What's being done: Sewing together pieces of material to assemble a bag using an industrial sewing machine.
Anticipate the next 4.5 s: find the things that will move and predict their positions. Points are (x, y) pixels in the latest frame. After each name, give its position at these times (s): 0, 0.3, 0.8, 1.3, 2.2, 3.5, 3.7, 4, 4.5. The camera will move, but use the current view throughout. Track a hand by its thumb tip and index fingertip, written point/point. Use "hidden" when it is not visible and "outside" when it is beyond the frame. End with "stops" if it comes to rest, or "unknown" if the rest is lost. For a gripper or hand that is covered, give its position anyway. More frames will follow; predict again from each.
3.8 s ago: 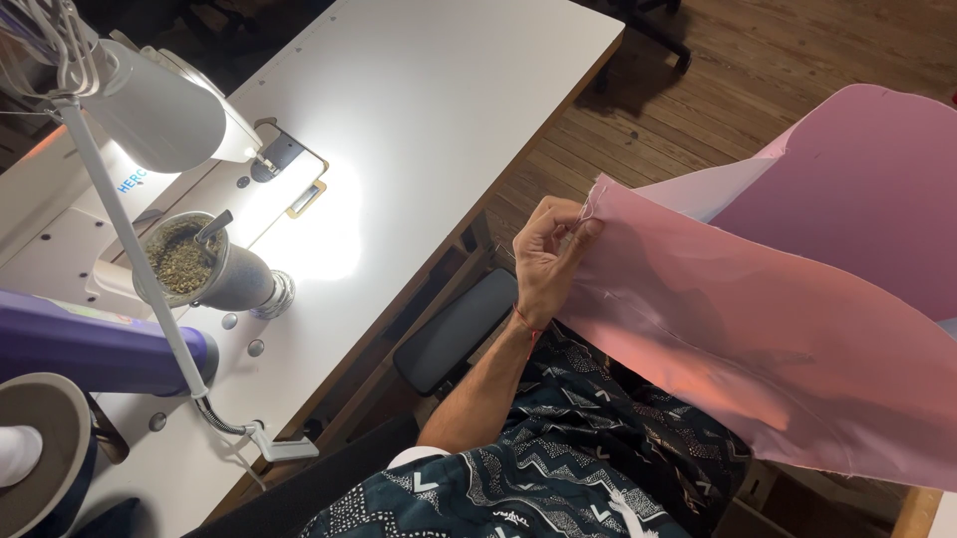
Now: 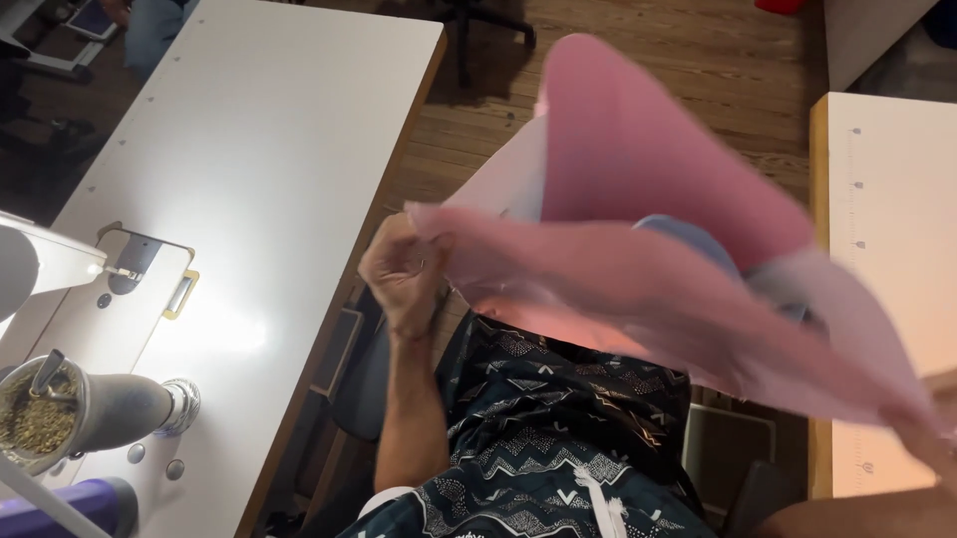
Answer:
pink and white fabric bag: (658, 262) (666, 286) (685, 342) (700, 249) (670, 253) (667, 254) (676, 264) (664, 254) (672, 253)
left hand: (441, 231)/(430, 226) (462, 269)/(473, 218) (511, 250)/(519, 243) (561, 225)/(549, 209) (513, 273)/(542, 226) (501, 243)/(499, 233) (662, 340)/(677, 329) (725, 333)/(735, 320) (599, 287)/(589, 290)

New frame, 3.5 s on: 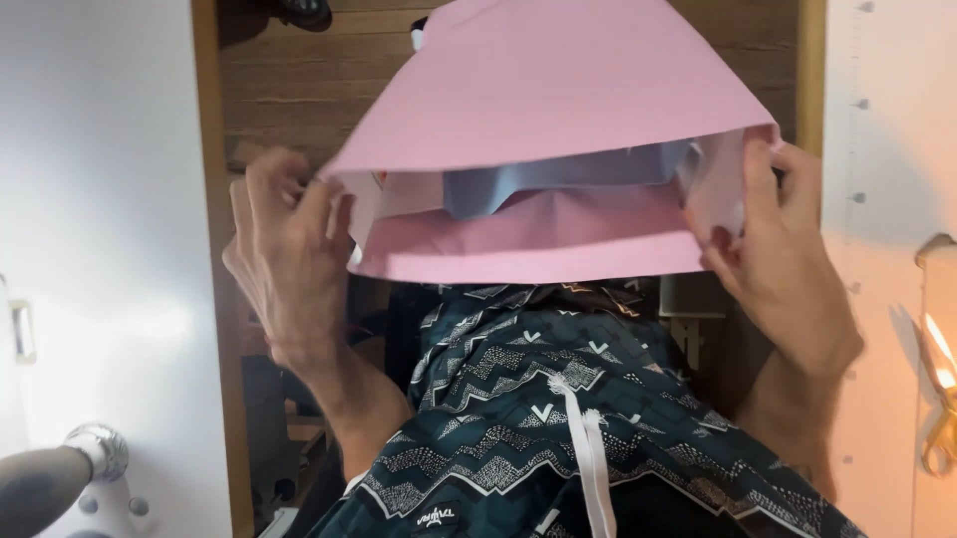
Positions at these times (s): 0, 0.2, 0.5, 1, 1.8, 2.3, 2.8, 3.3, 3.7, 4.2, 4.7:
pink and white fabric bag: (553, 149) (571, 154) (559, 141) (570, 136) (599, 121) (595, 112) (597, 124) (596, 157) (592, 160) (586, 173) (575, 192)
left hand: (349, 196)/(339, 185) (567, 262)/(580, 245) (648, 216)/(657, 197) (505, 195)/(496, 200) (544, 91)/(568, 62) (524, 95)/(564, 44) (530, 120)/(563, 70) (530, 210)/(568, 154) (522, 204)/(564, 148) (501, 186)/(499, 183) (677, 307)/(677, 232)
right hand: (706, 238)/(748, 134) (697, 242)/(744, 135) (703, 239)/(742, 134) (715, 221)/(738, 108) (679, 192)/(633, 142) (660, 183)/(600, 106) (656, 200)/(601, 144) (649, 234)/(596, 188) (686, 278)/(631, 231) (802, 347)/(809, 283) (771, 309)/(744, 276)

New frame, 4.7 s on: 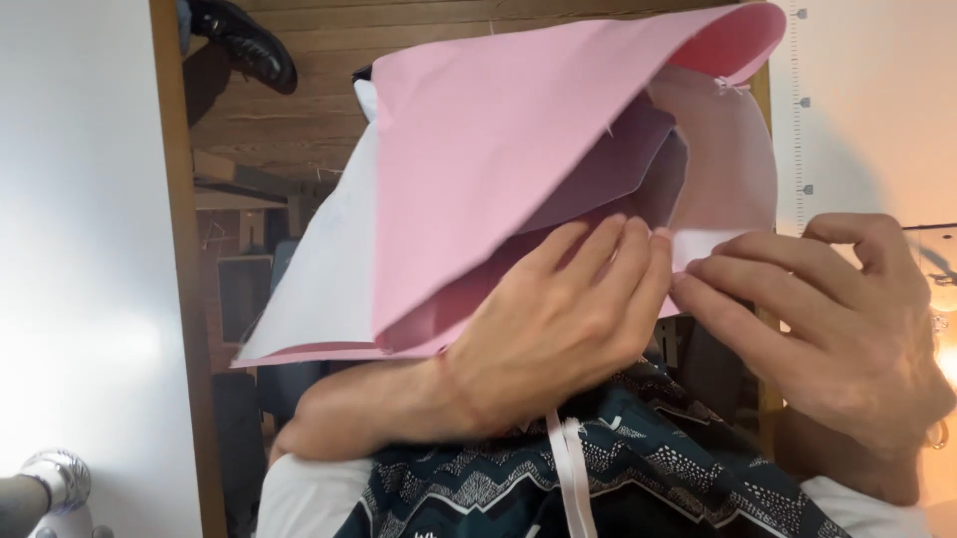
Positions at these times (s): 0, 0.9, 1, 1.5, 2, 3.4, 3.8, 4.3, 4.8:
pink and white fabric bag: (531, 187) (525, 88) (508, 81) (498, 47) (517, 47) (515, 44) (571, 76) (557, 102) (553, 100)
left hand: (636, 296)/(631, 221) (499, 124)/(520, 109) (422, 103)/(435, 96) (214, 2)/outside (245, 37)/outside outside (288, 61)/outside (289, 50)/outside (326, 92)/(304, 60)
right hand: (728, 294)/(700, 263) (636, 118)/(662, 76) (665, 86)/(697, 45) outside outside outside (831, 9)/outside outside (771, 44)/(786, 35)

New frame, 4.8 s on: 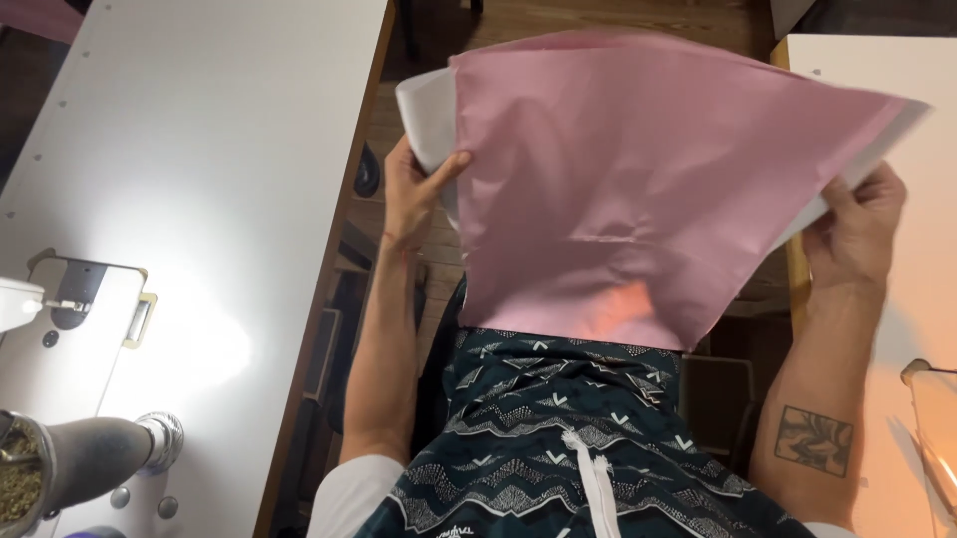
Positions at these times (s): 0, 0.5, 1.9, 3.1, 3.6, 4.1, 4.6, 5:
pink and white fabric bag: (628, 187) (640, 193) (623, 226) (623, 226) (603, 236) (621, 224) (652, 212) (645, 204)
left hand: (464, 156)/(451, 136) (460, 173)/(450, 146) (463, 182)/(428, 173) (432, 146)/(410, 130) (419, 122)/(394, 103) (438, 145)/(408, 126) (469, 144)/(438, 133) (494, 154)/(448, 124)
right hand: (813, 170)/(826, 164) (882, 202)/(894, 163) (875, 199)/(872, 171) (859, 216)/(881, 215) (780, 306)/(810, 285) (809, 280)/(894, 236) (838, 257)/(862, 237) (847, 219)/(870, 209)

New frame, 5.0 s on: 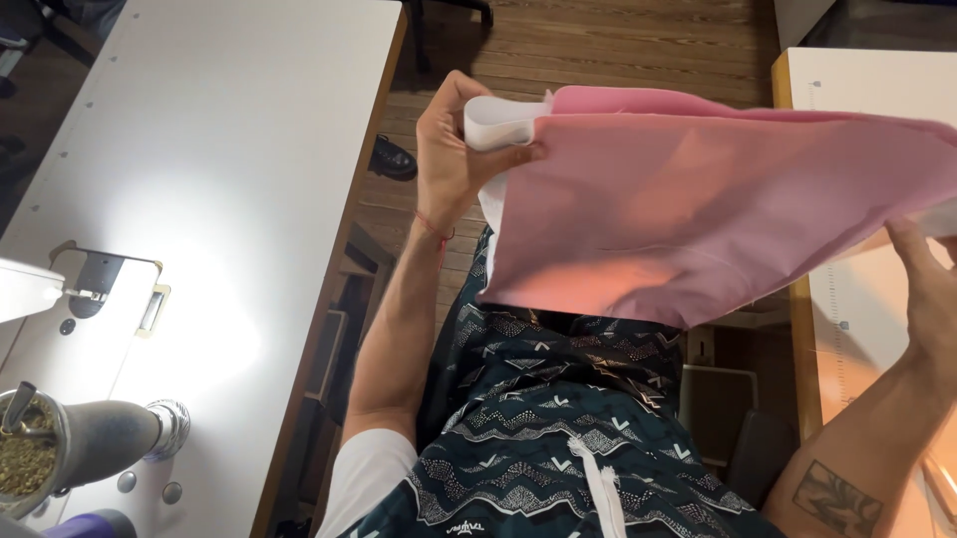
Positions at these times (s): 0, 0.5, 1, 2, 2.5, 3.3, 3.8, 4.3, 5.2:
pink and white fabric bag: (688, 202) (673, 195) (683, 197) (705, 207) (664, 199) (671, 205) (662, 165) (672, 228) (720, 212)
left hand: (541, 146)/(496, 114) (537, 147)/(512, 105) (485, 165)/(448, 174) (485, 229)/(455, 234) (462, 207)/(427, 225) (460, 211)/(427, 237) (497, 70)/(462, 6) (741, 211)/(753, 144) (685, 189)/(665, 158)

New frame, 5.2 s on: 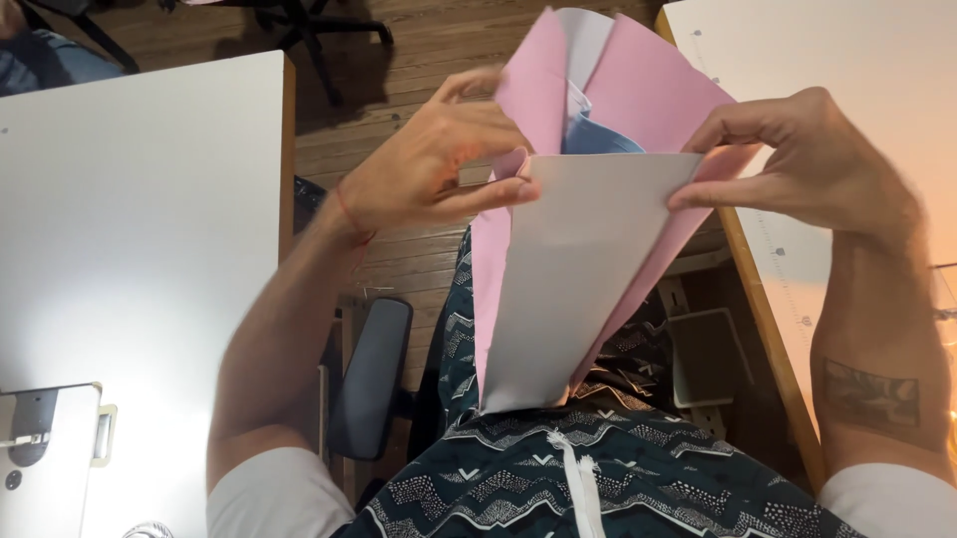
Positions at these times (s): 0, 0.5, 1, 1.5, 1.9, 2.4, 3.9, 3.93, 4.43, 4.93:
pink and white fabric bag: (591, 209) (583, 199) (550, 229) (575, 223) (557, 216) (560, 220) (565, 217) (567, 219) (563, 216) (568, 209)
left hand: (538, 204)/(520, 175) (508, 175)/(506, 152) (510, 334)/(509, 315) (482, 313)/(500, 292) (466, 272)/(481, 272) (464, 266)/(471, 245) (487, 259)/(504, 253) (489, 261)/(504, 255) (475, 234)/(476, 237) (457, 269)/(461, 258)
right hand: (684, 214)/(686, 183) (684, 198)/(687, 171) (680, 281)/(704, 263) (704, 287)/(722, 297) (706, 286)/(681, 254) (672, 271)/(681, 253) (695, 257)/(676, 239) (695, 260)/(676, 242) (694, 272)/(652, 270) (690, 267)/(667, 246)

